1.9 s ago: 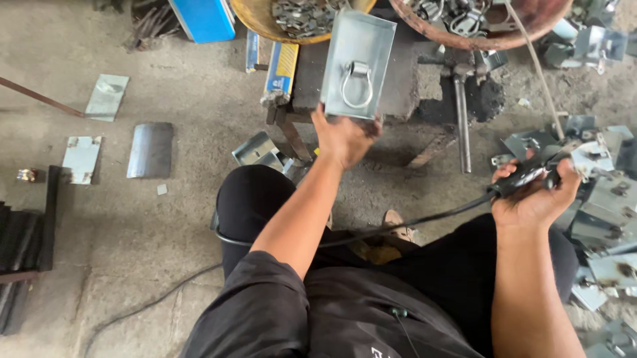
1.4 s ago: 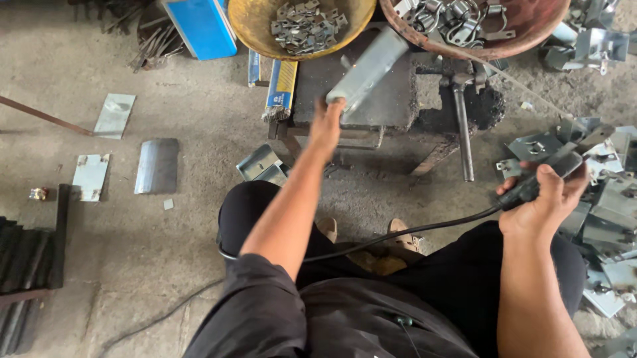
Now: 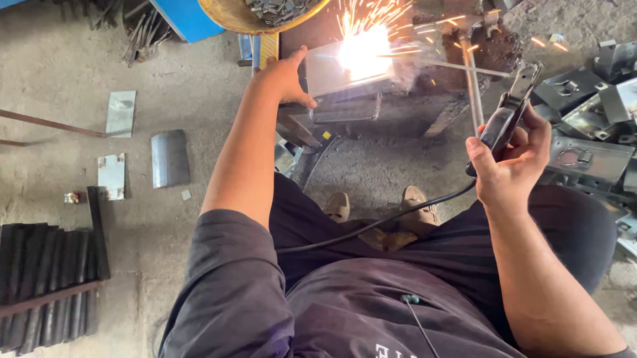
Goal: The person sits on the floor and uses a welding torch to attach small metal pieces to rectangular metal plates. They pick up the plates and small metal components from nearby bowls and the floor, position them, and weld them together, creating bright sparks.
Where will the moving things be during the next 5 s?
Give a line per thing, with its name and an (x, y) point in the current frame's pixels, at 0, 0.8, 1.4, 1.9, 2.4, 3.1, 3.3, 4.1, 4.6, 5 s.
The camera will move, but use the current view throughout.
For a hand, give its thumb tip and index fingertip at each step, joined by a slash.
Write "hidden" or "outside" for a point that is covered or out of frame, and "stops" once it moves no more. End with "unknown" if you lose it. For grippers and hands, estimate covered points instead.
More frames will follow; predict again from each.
rectangular metal box plate with ring latch: (346, 70) (349, 67) (347, 62) (356, 64) (365, 60) stops
welding electrode holder with rod and cable: (506, 117) (483, 129) (530, 128) (535, 133) (435, 164) (351, 180) (343, 174) (334, 174) stops
left hand: (309, 111)/(301, 45) (309, 106)/(308, 44) (290, 97)/(304, 93) (331, 88)/(317, 62) (358, 108)/(354, 105) (375, 152)/(378, 136) (374, 153)/(379, 140) (374, 154)/(380, 141) (377, 158)/(380, 150) (374, 160)/(378, 156)
right hand: (472, 140)/(516, 111) (453, 148)/(489, 121) (518, 128)/(554, 106) (523, 147)/(558, 116) (421, 185)/(453, 146) (359, 198)/(355, 168) (354, 194)/(349, 164) (349, 193)/(339, 165) stops

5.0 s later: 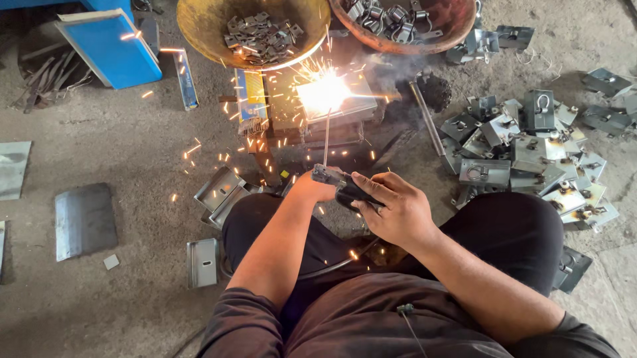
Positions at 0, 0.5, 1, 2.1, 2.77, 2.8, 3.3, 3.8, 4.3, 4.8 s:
welding electrode holder with rod and cable: (344, 187) (396, 162) (518, 146) (511, 135) (514, 136) (514, 135) (511, 136) (509, 134) (506, 133) (499, 142)
left hand: (344, 187)/(344, 184) (348, 191)/(342, 168) (320, 143)/(317, 117) (267, 56)/(273, 53) (271, 52)/(258, 27) (276, 59)/(263, 36) (276, 67)/(282, 61) (265, 27)/(270, 28) (274, 62)/(278, 59) (276, 39)/(270, 31)
right hand: (356, 203)/(354, 175) (395, 178)/(412, 149) (544, 142)/(518, 133) (531, 131)/(505, 124) (534, 129)/(510, 123) (535, 129)/(511, 123) (531, 130)/(507, 122) (528, 129)/(503, 124) (523, 132)/(499, 125) (522, 132)/(498, 125)

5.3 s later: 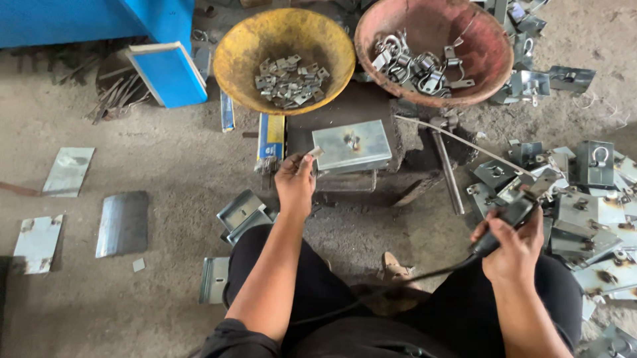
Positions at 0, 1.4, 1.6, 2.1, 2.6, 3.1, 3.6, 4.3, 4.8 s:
welding electrode holder with rod and cable: (514, 213) (357, 231) (360, 230) (470, 221) (442, 230) (439, 227) (436, 228) stops
small metal tab with hole: (315, 152) hidden hidden (327, 159) (325, 158) (324, 157) (325, 158) hidden hidden
left hand: (308, 154)/(311, 154) (366, 210)/(365, 209) (363, 206)/(367, 203) (322, 167)/(326, 172) (321, 164)/(321, 177) (320, 164)/(318, 178) (320, 163)/(321, 173) (317, 162)/(319, 164) (318, 160)/(320, 166)
right hand: (497, 222)/(518, 191) (351, 252)/(359, 209) (355, 249)/(371, 206) (438, 233)/(477, 195) (413, 243)/(443, 209) (412, 241)/(438, 209) (410, 239)/(435, 208) (407, 241)/(433, 203) (407, 240)/(432, 202)

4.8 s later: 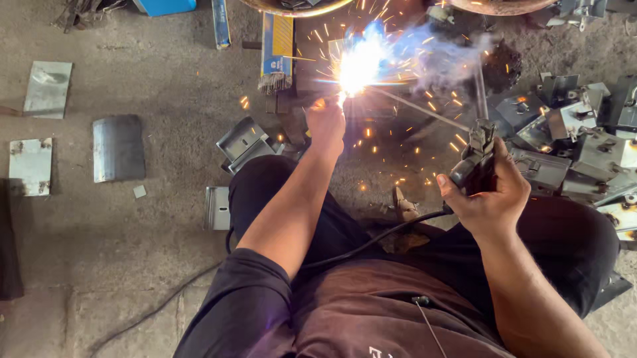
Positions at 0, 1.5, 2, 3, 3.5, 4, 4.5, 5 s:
rectangular metal box plate with ring latch: (376, 64) (376, 64) (376, 64) (376, 64) (376, 64) (376, 64) (363, 55) (388, 47)
welding electrode holder with rod and cable: (474, 161) (378, 198) (371, 192) (363, 184) (364, 181) (563, 129) (550, 144) (554, 141)
left hand: (340, 93)/(342, 101) (397, 135)/(391, 136) (405, 149)/(397, 147) (401, 153)/(395, 147) (402, 157)/(392, 152) (417, 172)/(415, 132) (396, 91)/(398, 62) (368, 115)/(384, 89)
right hand: (442, 176)/(477, 135) (370, 220)/(394, 173) (360, 210)/(376, 167) (356, 204)/(367, 164) (359, 200)/(369, 158) (573, 127)/(569, 115) (579, 139)/(557, 134) (582, 134)/(564, 126)

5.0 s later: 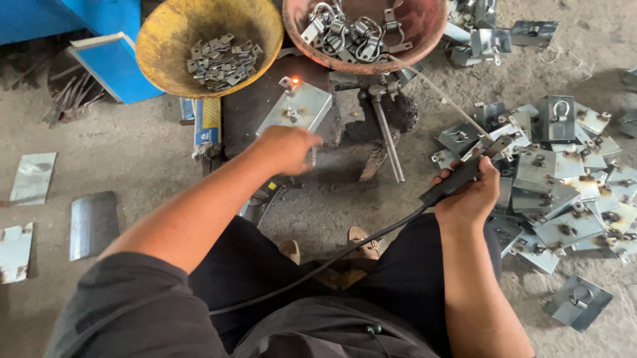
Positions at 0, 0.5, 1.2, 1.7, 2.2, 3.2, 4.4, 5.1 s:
rectangular metal box plate with ring latch: (296, 111) (297, 118) (272, 136) stops
welding electrode holder with rod and cable: (466, 171) (446, 169) (408, 170) (405, 177) (404, 189) (363, 207) (362, 200) (335, 229)
small metal tab with hole: hidden hidden (297, 216) (304, 218) (242, 164) (232, 176) (235, 169) (227, 171)
left hand: (302, 166)/(314, 141) (296, 157)/(266, 112) (323, 221)/(323, 214) (323, 216)/(326, 208) (276, 161)/(279, 162) (275, 160)/(276, 166) (276, 156)/(278, 160) (293, 161)/(294, 167)
right hand: (486, 162)/(472, 155) (453, 158)/(453, 150) (384, 179)/(415, 150) (383, 183)/(411, 155) (377, 203)/(410, 168) (341, 225)/(363, 185) (342, 220)/(359, 179) (322, 245)/(338, 203)

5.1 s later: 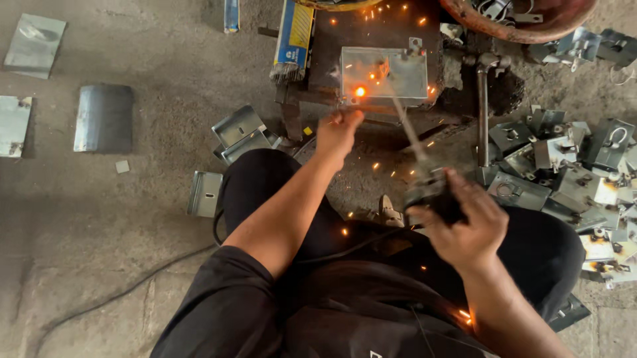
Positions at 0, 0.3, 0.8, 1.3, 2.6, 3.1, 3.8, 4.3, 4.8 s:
rectangular metal box plate with ring latch: (384, 75) (384, 75) (384, 75) (384, 75) (384, 75) (423, 75) (510, 118) outside outside
welding electrode holder with rod and cable: (434, 197) (370, 202) (367, 186) (365, 183) (428, 161) (626, 245) (568, 289) (580, 301) (565, 307)
left hand: (362, 114)/(359, 120) (394, 176)/(391, 164) (392, 174)/(399, 165) (397, 173)/(400, 163) (417, 174)/(425, 150) (396, 108)/(397, 111) (464, 99)/(455, 109) outside/(629, 186) (426, 150)/(426, 143)
right hand: (412, 210)/(446, 171) (369, 227)/(387, 188) (365, 209)/(380, 171) (363, 206)/(377, 168) (412, 168)/(428, 146) outside/(628, 231) (588, 292)/(572, 309) (600, 313)/(584, 331) (627, 306)/(612, 318)

